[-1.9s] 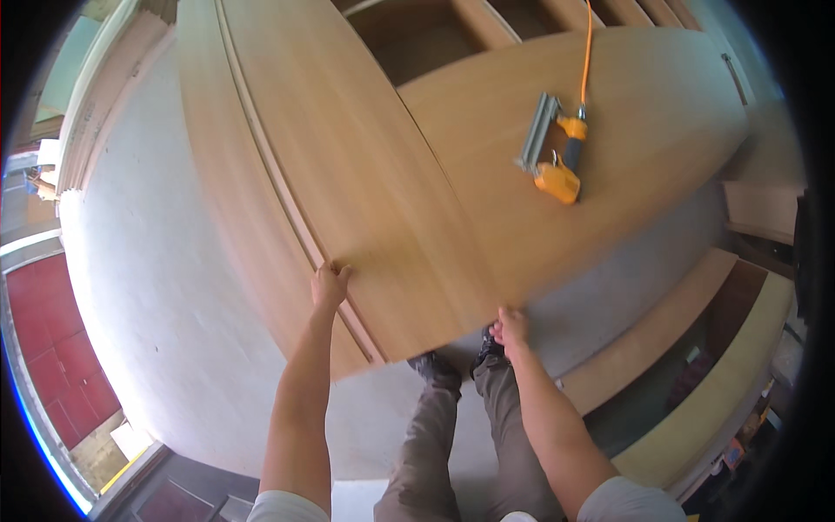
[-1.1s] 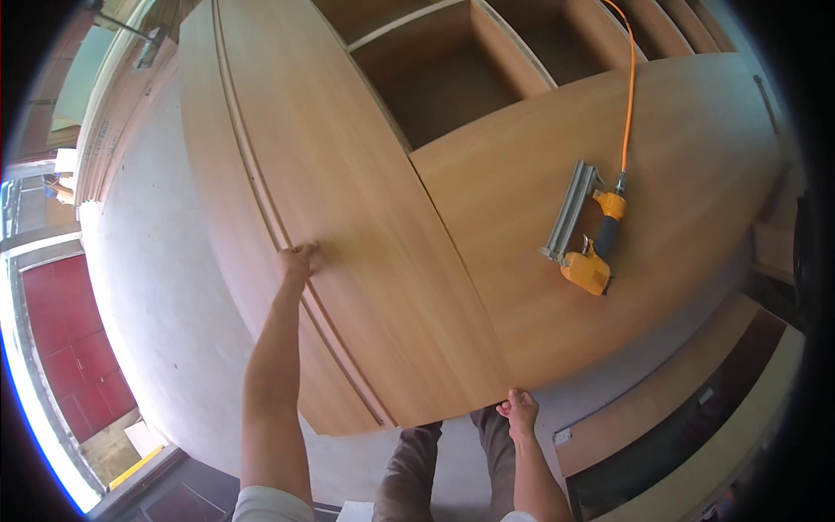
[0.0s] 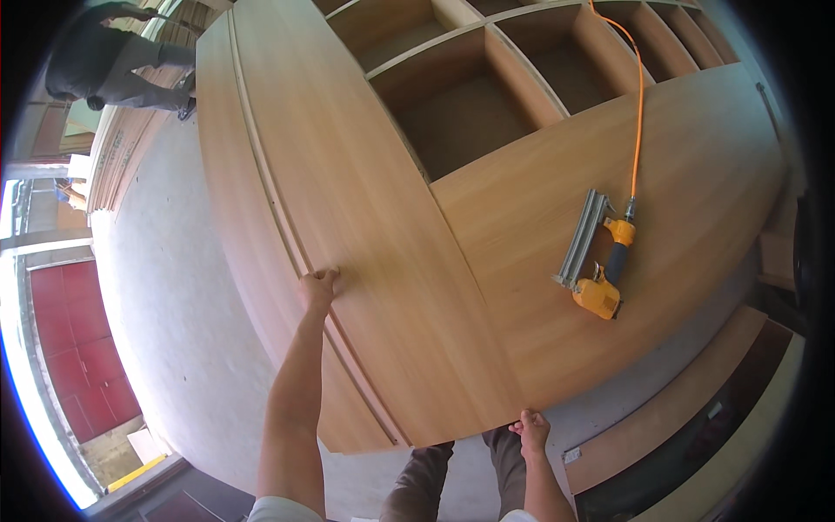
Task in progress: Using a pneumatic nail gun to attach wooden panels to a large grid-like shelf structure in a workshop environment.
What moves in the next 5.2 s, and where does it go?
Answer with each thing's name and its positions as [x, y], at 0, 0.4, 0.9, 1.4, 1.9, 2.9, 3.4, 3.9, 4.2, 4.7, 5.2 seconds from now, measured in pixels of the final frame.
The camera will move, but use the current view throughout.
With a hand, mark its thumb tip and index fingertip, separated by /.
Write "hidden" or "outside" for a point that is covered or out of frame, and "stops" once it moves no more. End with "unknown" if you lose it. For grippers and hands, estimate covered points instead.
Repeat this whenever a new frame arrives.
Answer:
orange pneumatic nail gun: [599, 257] [599, 257] [599, 257] [599, 257] [599, 257] [599, 257] [599, 257] [599, 257] [614, 267] [604, 330] [572, 408]
long wooden panel with raised strip: [333, 228] [335, 223] [356, 283] [364, 295] [388, 332] [408, 389] [473, 395] [425, 404] [420, 395] [420, 396] [418, 403]
orange air hose: [641, 91] [641, 91] [641, 91] [641, 91] [641, 91] [641, 91] [641, 91] [641, 91] [657, 113] [686, 159] [657, 215]
left hand: [334, 271]/[330, 277] [338, 269]/[334, 276] [379, 330]/[352, 323] [429, 430]/[410, 425] [425, 428]/[411, 429] [436, 433]/[424, 427] [430, 433]/[421, 427] [432, 430]/[413, 432] [432, 432]/[409, 434] [439, 430]/[405, 432] [443, 429]/[411, 432]
right hand: [525, 409]/[523, 416] [525, 409]/[525, 418] [532, 401]/[531, 411] [532, 399]/[533, 409] [528, 399]/[528, 407] [548, 380]/[546, 394] [550, 376]/[549, 385] [599, 346]/[598, 342] [630, 259]/[612, 229] [615, 335]/[594, 322] [580, 415]/[566, 406]

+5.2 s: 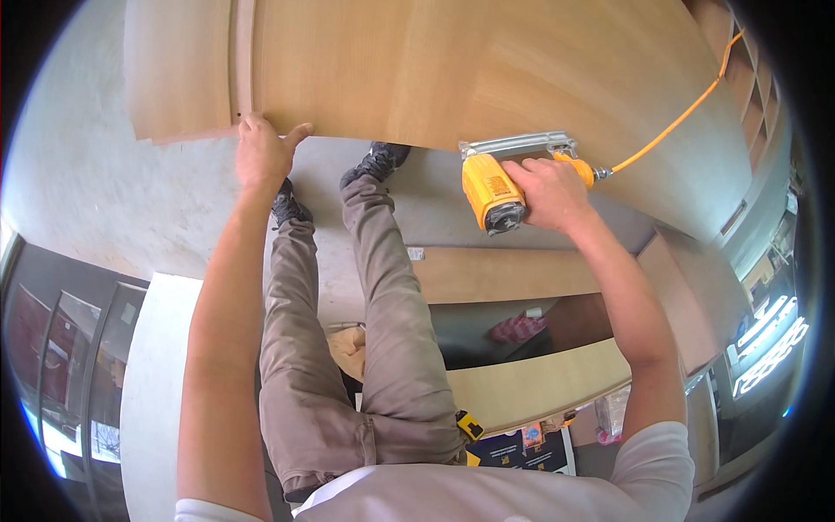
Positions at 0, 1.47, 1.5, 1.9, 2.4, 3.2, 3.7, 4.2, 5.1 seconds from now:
orange pneumatic nail gun: [519, 179] [574, 81] [581, 66] outside outside outside outside hidden hidden
long wooden panel with raised strip: [300, 65] outside stops
orange air hose: [691, 110] [755, 92] [754, 87] hidden hidden hidden hidden hidden hidden
left hand: [310, 128]/[259, 122] [315, 132]/[278, 97] [325, 127]/[298, 79] [430, 43]/outside [432, 43]/outside [434, 45]/outside outside outside outside
right hand: [517, 196]/[509, 173] [563, 106]/[565, 79] [575, 91]/[578, 63] outside outside outside outside unknown

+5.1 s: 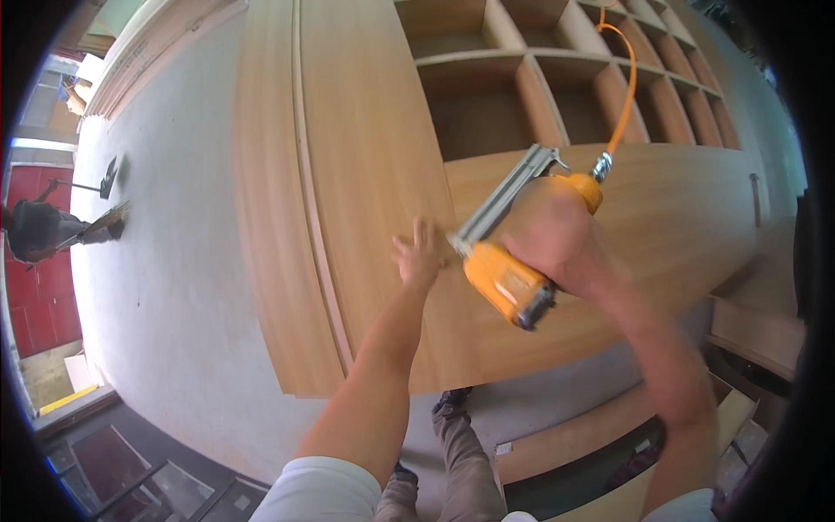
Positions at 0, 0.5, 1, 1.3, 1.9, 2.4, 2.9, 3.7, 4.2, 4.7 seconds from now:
orange pneumatic nail gun: [524, 235] [663, 257] [210, 264] [233, 217] [278, 104] [249, 43] outside outside outside outside
orange air hose: [631, 78] [693, 7] outside outside outside hidden hidden outside outside outside
left hand: [442, 270]/[434, 229] [284, 465]/[277, 456] [214, 468]/[215, 466] [168, 431]/[166, 422] [135, 314]/[146, 324] [112, 151]/[117, 160] [135, 90]/[137, 102] outside outside outside
right hand: [535, 249]/[525, 238] [666, 387]/[632, 343] [156, 314]/[143, 293] [188, 241]/[178, 229] [244, 114]/[247, 95] [206, 64]/[219, 52] outside outside outside outside

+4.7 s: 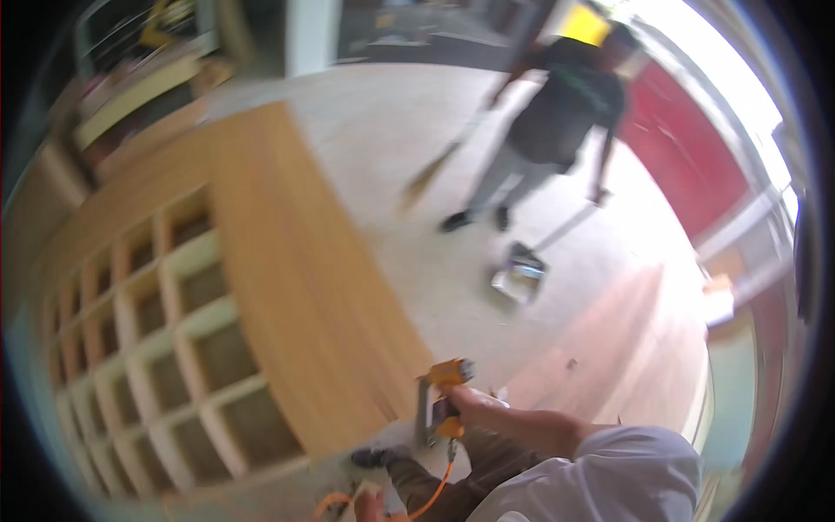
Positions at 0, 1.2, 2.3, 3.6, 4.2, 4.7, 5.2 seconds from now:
orange pneumatic nail gun: [444, 398] [448, 369] [430, 343] stops
long wooden panel with raised strip: [307, 274] [307, 274] [358, 342] [326, 305] [321, 288] [319, 289] [326, 283]
orange air hose: [424, 506] [423, 461] [292, 475] stops
left hand: [389, 482]/[382, 481] [318, 423]/[303, 423] [328, 424]/[319, 430] [334, 422]/[323, 425] [343, 428]/[335, 430] [341, 428]/[336, 431] [336, 433]/[334, 435]
right hand: [451, 384]/[453, 392] [435, 364]/[436, 366] [409, 416]/[415, 406] [413, 410]/[414, 410] [416, 404]/[420, 405] [416, 405]/[423, 407] [412, 408]/[426, 408]

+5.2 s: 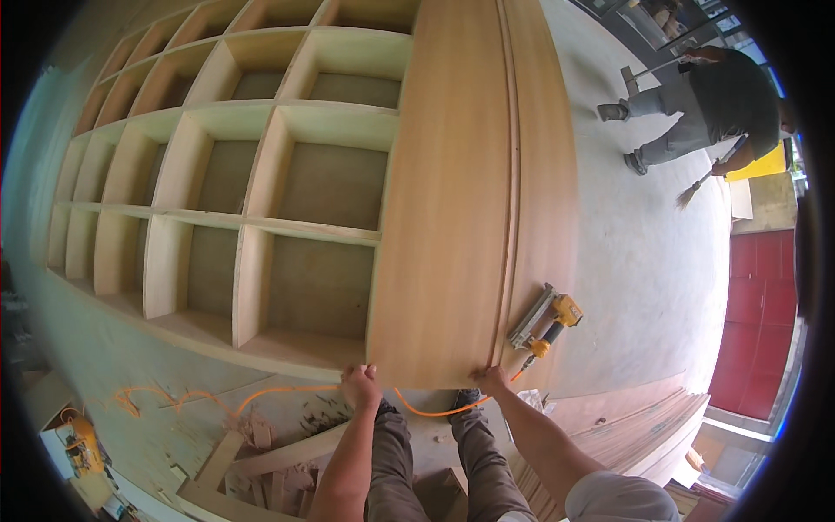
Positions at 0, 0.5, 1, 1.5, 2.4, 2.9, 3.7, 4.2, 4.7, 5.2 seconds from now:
orange pneumatic nail gun: [545, 321] [545, 321] [545, 321] [545, 321] [545, 321] [545, 321] [554, 314] [489, 374] [388, 411] [390, 399]
long wooden panel with raised strip: [476, 183] [481, 196] [493, 205] [493, 228] [483, 229] [473, 214] [457, 272] [454, 260] [454, 243] [477, 317]
orange air hose: [280, 389] [280, 389] [280, 389] [280, 389] [280, 389] [280, 389] [280, 389] [320, 439] [326, 434] [315, 405]
left hand: [370, 368]/[365, 369] [368, 373]/[360, 375] [358, 374]/[347, 374] [359, 376]/[344, 373] [369, 377]/[354, 371] [378, 375]/[362, 367] [387, 373]/[368, 379] [389, 379]/[368, 379] [393, 378]/[385, 376] [395, 378]/[386, 375]
right hand: [467, 377]/[479, 384] [465, 376]/[473, 378] [462, 379]/[468, 381] [460, 378]/[464, 383] [465, 378]/[470, 386] [474, 375]/[480, 384] [555, 312]/[552, 315] [511, 362]/[516, 358] [412, 403]/[412, 397] [409, 394]/[414, 392]

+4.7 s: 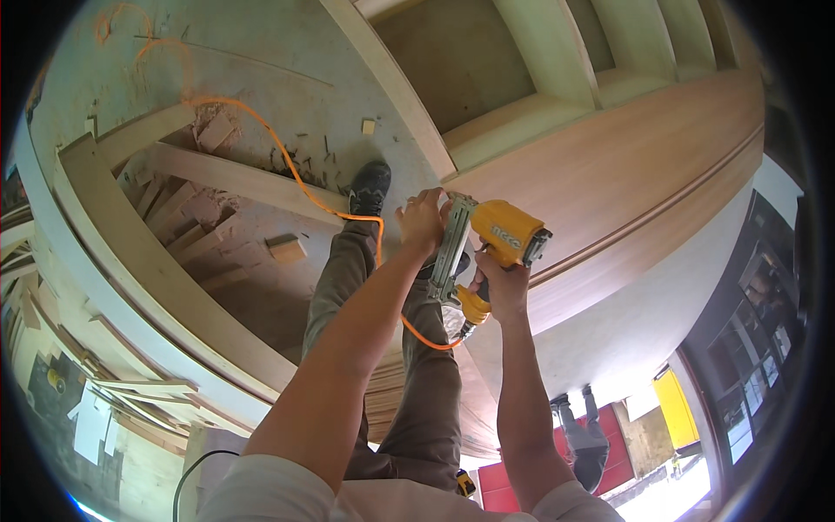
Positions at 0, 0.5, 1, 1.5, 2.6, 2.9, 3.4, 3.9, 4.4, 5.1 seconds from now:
orange pneumatic nail gun: [485, 248] [483, 235] [472, 229] [495, 305] [491, 318] [500, 337] [492, 324] [530, 348] [625, 331] [626, 170]
long wooden panel with raised strip: [626, 189] [569, 246] stops
orange air hose: [303, 185] [321, 146] [320, 117] [309, 232] [282, 182] [294, 207] [280, 184] [322, 198] [385, 194] [391, 188]
left hand: [450, 204]/[439, 193] [453, 206]/[442, 193] [448, 206]/[436, 196] [459, 224]/[447, 215] [457, 230]/[441, 224] [467, 255]/[454, 251] [469, 254]/[455, 244] [425, 308]/[400, 319] [457, 296]/[420, 295] [455, 267]/[430, 270]
right hand: [481, 256]/[483, 249] [476, 242]/[478, 244] [463, 248]/[473, 245] [469, 303]/[471, 303] [457, 305]/[462, 298] [470, 320]/[472, 318] [463, 315]/[464, 314] [510, 339]/[506, 340] [618, 312]/[616, 310] [611, 165]/[610, 169]

